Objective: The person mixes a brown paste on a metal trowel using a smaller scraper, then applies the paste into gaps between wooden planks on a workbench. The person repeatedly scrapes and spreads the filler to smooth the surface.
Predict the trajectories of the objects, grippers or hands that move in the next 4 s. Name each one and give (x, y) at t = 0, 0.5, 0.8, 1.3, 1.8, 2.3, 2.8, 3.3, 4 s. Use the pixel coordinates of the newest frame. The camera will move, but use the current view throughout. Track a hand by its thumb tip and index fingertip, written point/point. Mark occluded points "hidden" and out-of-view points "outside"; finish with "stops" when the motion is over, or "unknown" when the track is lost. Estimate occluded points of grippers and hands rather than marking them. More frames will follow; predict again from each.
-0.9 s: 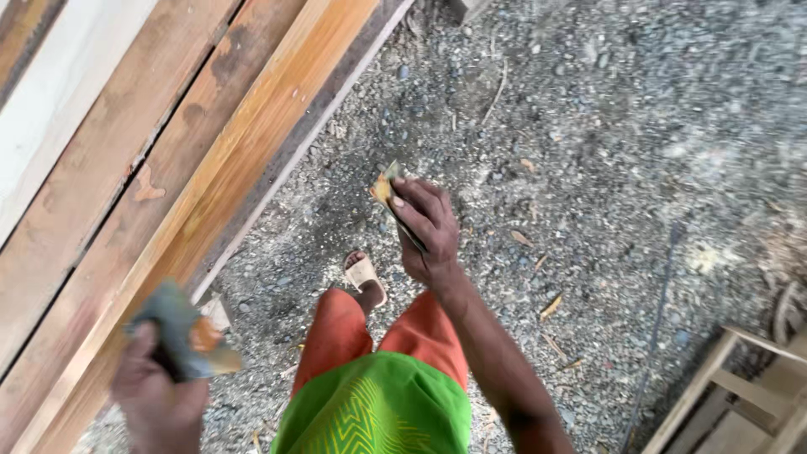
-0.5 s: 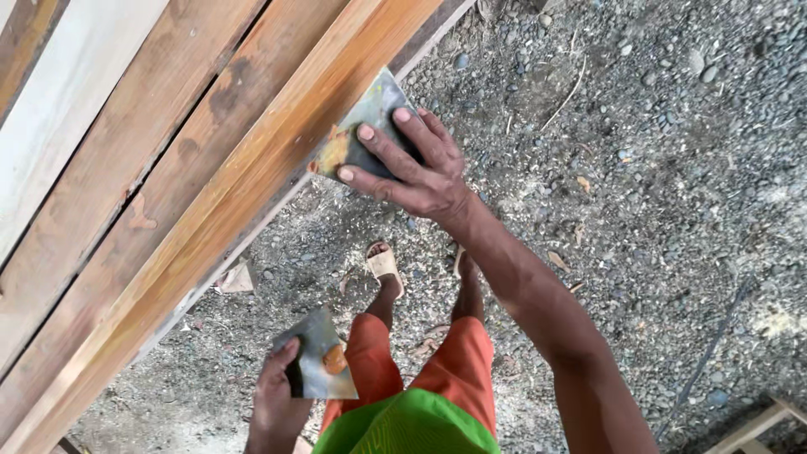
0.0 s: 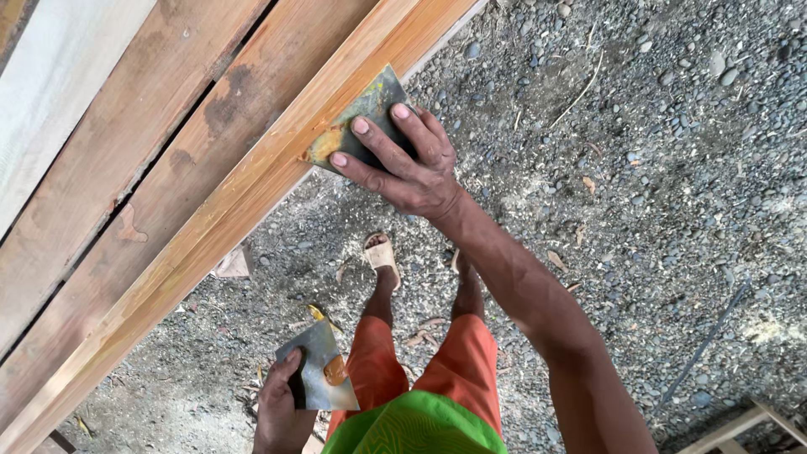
metal scraper with yellow paste smears: (362, 127) (373, 117) (384, 93) (414, 94) (290, 255) (556, 220) outside outside outside
metal trowel plate with brown paste blob: (318, 370) (319, 377) (322, 371) (326, 376) (318, 379) (350, 353) (386, 283) (401, 239) (447, 271)
left hand: (293, 358)/(312, 349) (295, 363)/(311, 351) (299, 361)/(316, 348) (301, 364)/(317, 355) (293, 363)/(303, 350) (323, 338)/(341, 322) (358, 257)/(374, 249) (408, 256)/(396, 228) (449, 276)/(445, 258)
right hand: (348, 157)/(327, 167) (354, 147)/(344, 154) (370, 129)/(353, 134) (393, 135)/(396, 118) (301, 293)/(277, 268) (557, 246)/(564, 211) (554, 51)/(578, 33) outside (480, 20)/(485, 3)

